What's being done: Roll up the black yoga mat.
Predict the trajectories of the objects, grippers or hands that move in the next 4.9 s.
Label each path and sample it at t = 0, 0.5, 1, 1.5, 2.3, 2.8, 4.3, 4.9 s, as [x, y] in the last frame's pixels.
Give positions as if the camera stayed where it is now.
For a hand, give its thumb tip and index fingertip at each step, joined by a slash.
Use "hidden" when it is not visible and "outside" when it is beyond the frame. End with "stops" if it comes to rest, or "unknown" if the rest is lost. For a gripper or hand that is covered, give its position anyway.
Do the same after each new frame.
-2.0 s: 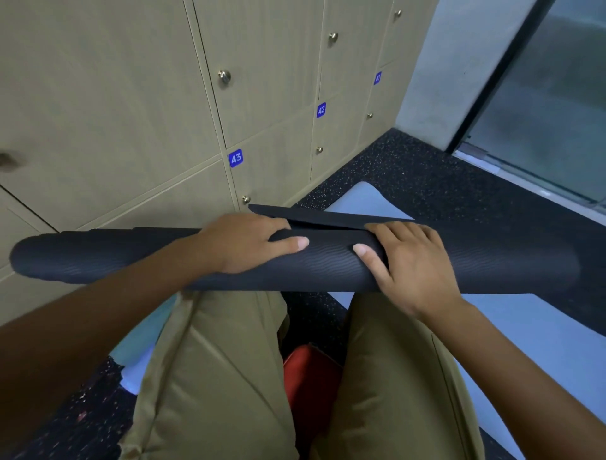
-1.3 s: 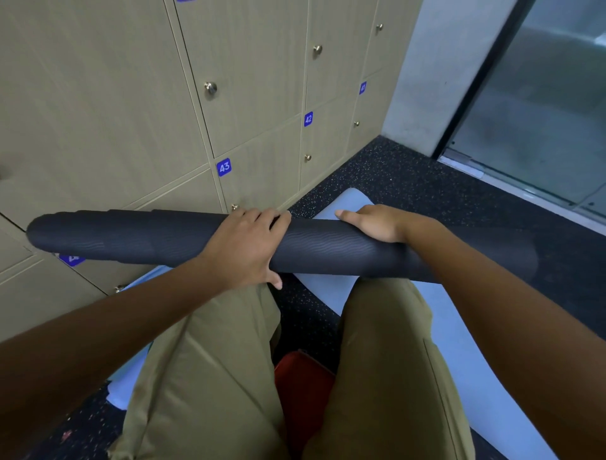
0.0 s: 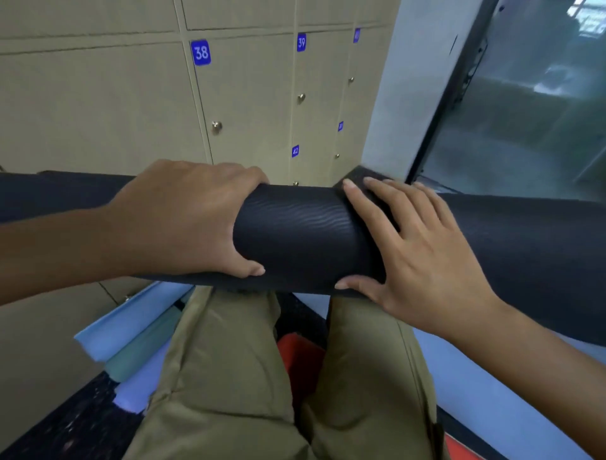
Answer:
black yoga mat: [303, 239] [299, 378] [298, 385] [313, 375] [315, 323] [305, 301] [308, 254] [309, 243]
left hand: [274, 268]/[268, 197] [247, 455]/[263, 347] [302, 325]/[320, 280] [325, 270]/[331, 257] [347, 214]/[312, 218] [350, 214]/[334, 223] [300, 269]/[296, 235] [305, 277]/[295, 230]
right hand: [339, 282]/[356, 186] [322, 443]/[328, 345] [319, 443]/[334, 357] [323, 454]/[334, 356] [317, 349]/[336, 313] [311, 328]/[329, 297] [322, 231]/[326, 230] [324, 220]/[333, 227]

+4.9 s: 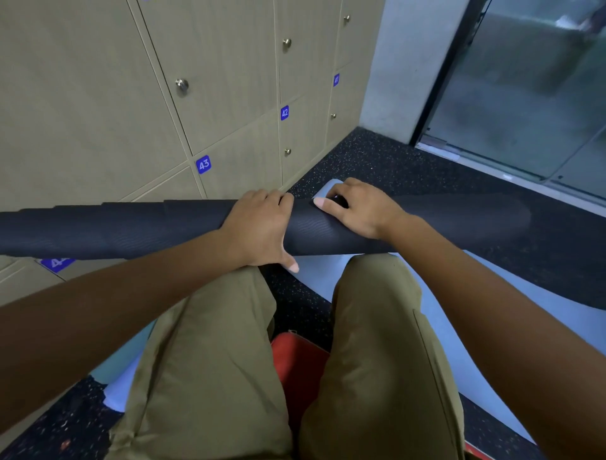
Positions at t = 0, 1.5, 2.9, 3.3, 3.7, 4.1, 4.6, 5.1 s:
black yoga mat: [301, 228] [361, 71] [281, 162] [288, 165] [278, 195] [278, 199] [275, 234] [273, 250]
left hand: [297, 269]/[282, 211] [317, 173]/[309, 125] [306, 40]/[279, 15] [313, 54]/[319, 33] [300, 132]/[302, 92] [301, 134]/[313, 105] [296, 203]/[288, 149] [293, 216]/[290, 176]
right hand: [317, 199]/[329, 205] [329, 157]/[360, 129] [267, 227]/[301, 186] [269, 226]/[306, 181] [260, 235]/[299, 196] [265, 239]/[298, 195] [261, 262]/[290, 226] [267, 272]/[286, 237]

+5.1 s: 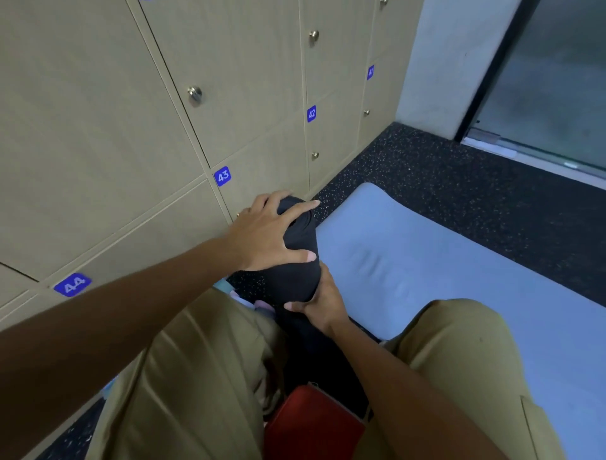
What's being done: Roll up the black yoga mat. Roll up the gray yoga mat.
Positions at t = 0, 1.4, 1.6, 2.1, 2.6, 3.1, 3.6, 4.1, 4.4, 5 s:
black yoga mat: [294, 280] [222, 230] [223, 235] [223, 229] [222, 223] [258, 227] stops
gray and light blue yoga mat: [502, 289] [502, 289] [502, 289] [502, 289] [502, 289] [502, 289] [502, 289] [502, 289] [502, 289] [457, 229]
left hand: [315, 254]/[313, 200] [228, 193]/[216, 160] [227, 199]/[213, 165] [231, 185]/[215, 148] [227, 167]/[214, 145] [290, 218]/[285, 211] [303, 260]/[290, 249] [310, 257]/[291, 257] [323, 244]/[314, 246] [366, 221]/[367, 215]
right hand: [286, 308]/[310, 264] [311, 268]/[315, 257] [304, 266]/[309, 256] [300, 265]/[303, 255] [303, 259]/[306, 249] [327, 248]/[332, 232] [342, 266]/[349, 254] [345, 268]/[351, 258] [352, 278]/[363, 269] [410, 267]/[422, 261]

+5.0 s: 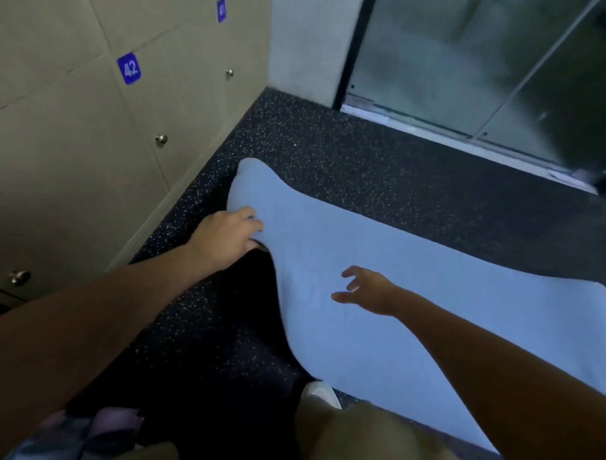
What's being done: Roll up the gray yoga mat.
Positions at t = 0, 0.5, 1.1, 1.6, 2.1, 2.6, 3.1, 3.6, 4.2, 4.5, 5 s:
gray and light blue yoga mat: [436, 289] [479, 339] [530, 341] [468, 168] [451, 335] [496, 350] [495, 206] [565, 177] outside outside outside
left hand: [259, 243]/[258, 230] [408, 198]/[370, 191] [482, 161]/[430, 161] unknown
right hand: [332, 296]/[343, 279] [430, 343]/[399, 364] [506, 312]/[497, 317] outside [458, 212]/[382, 290] [587, 408]/outside unknown

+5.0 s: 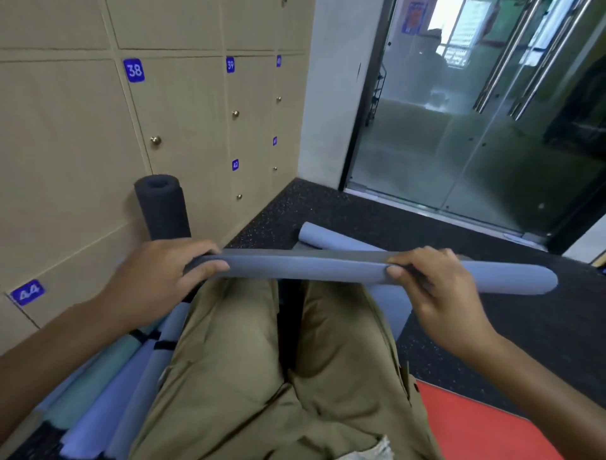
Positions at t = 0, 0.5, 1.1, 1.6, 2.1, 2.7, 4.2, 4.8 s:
gray and light blue yoga mat: [331, 264] [342, 301] [333, 315] [329, 308] [328, 308] [324, 299] [327, 273] [326, 273]
left hand: [221, 260]/[213, 270] [263, 313]/[256, 321] [270, 379]/[253, 398] [270, 373]/[259, 378] [274, 397]/[267, 376] [275, 364]/[256, 362] [283, 356]/[274, 335] [284, 326]/[271, 333]
right hand: [398, 264]/[389, 267] [433, 356]/[420, 352] [390, 408]/[400, 421] [376, 397]/[386, 396] [368, 416]/[385, 398] [363, 393]/[382, 384] [354, 340]/[376, 341] [349, 353]/[371, 336]

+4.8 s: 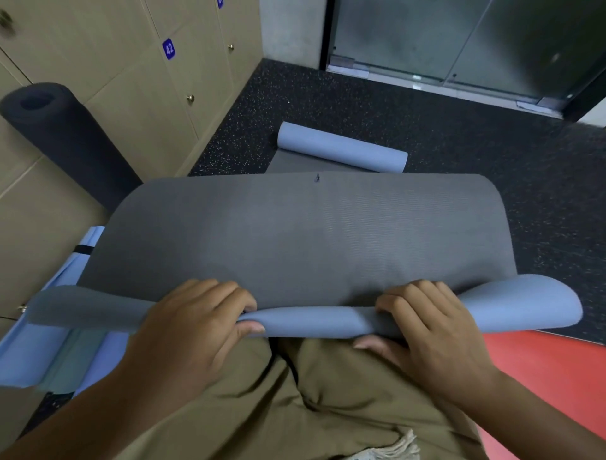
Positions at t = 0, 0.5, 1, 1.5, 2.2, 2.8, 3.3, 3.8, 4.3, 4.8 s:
gray and light blue yoga mat: [311, 223] [306, 212] [308, 210] [310, 205] [311, 194] [311, 193] [310, 190] [308, 188] [310, 179] [313, 175]
left hand: [259, 315]/[244, 320] [264, 288]/[263, 275] [268, 296]/[254, 280] [266, 259]/[262, 268] [279, 263]/[258, 244] [272, 214]/[260, 230] [272, 201]/[267, 207] [274, 202]/[267, 201] [276, 180]/[270, 182] [285, 198]/[269, 173]
right hand: [354, 332]/[383, 304] [360, 285]/[373, 278] [354, 278]/[374, 259] [346, 273]/[375, 257] [344, 229]/[361, 228] [336, 231]/[356, 219] [333, 202]/[348, 207] [335, 187]/[351, 191] [342, 167]/[354, 186] [335, 155]/[354, 178]

